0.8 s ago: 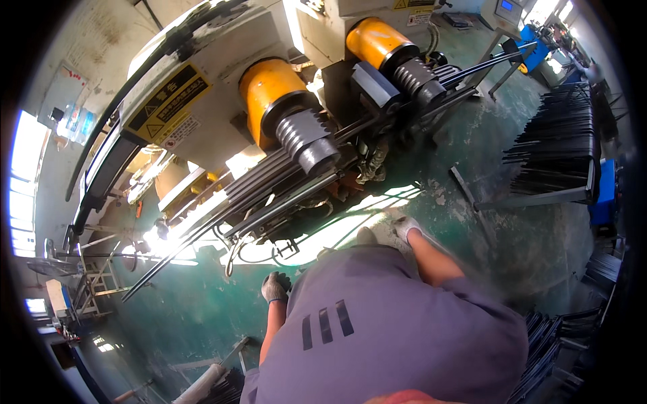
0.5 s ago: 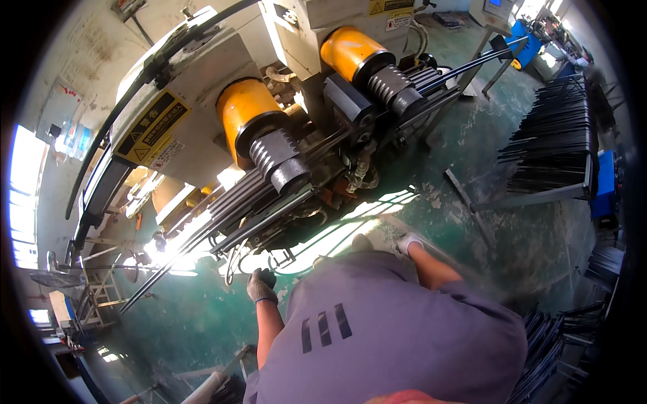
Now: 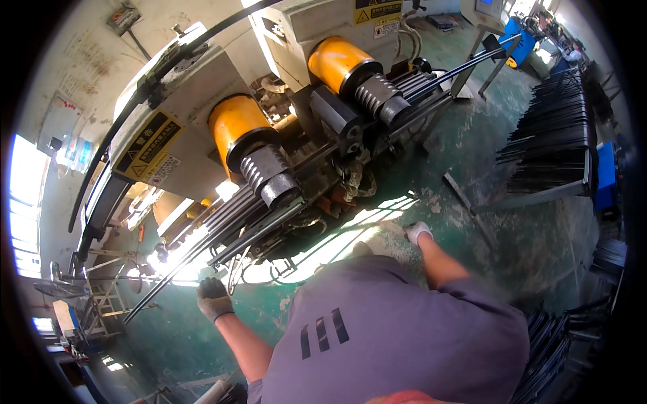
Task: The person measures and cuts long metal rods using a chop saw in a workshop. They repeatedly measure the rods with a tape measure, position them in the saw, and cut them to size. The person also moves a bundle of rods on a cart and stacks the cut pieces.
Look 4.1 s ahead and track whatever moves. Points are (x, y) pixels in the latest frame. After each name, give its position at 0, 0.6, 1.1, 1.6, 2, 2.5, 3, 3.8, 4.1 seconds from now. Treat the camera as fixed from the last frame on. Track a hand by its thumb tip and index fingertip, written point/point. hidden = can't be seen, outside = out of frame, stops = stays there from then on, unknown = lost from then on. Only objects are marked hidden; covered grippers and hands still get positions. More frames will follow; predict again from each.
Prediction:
bundle of long black metal rods: (315, 157) (317, 157) (304, 155) (297, 158) (309, 151) (298, 155) (299, 156) (298, 186) (311, 160)
left hand: (196, 285)/(202, 284) (91, 283)/(97, 267) (35, 191)/(24, 171) unknown
right hand: (403, 226)/(407, 230) (488, 79)/(484, 80) outside outside outside outside outside outside outside

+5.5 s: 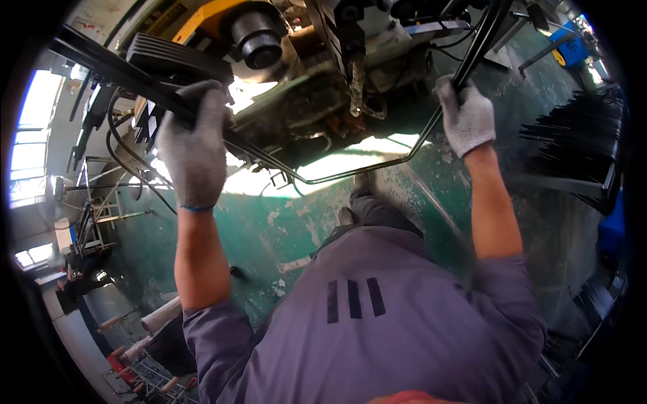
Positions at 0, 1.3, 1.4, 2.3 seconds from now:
bundle of long black metal rods: (354, 172) (370, 193) stops
left hand: (217, 92)/(221, 88) (332, 210)/(330, 210) (335, 213)/(332, 213) (335, 217)/(332, 216)
right hand: (445, 79)/(448, 84) (409, 192)/(409, 191) (409, 193)/(411, 191) (413, 196)/(416, 191)

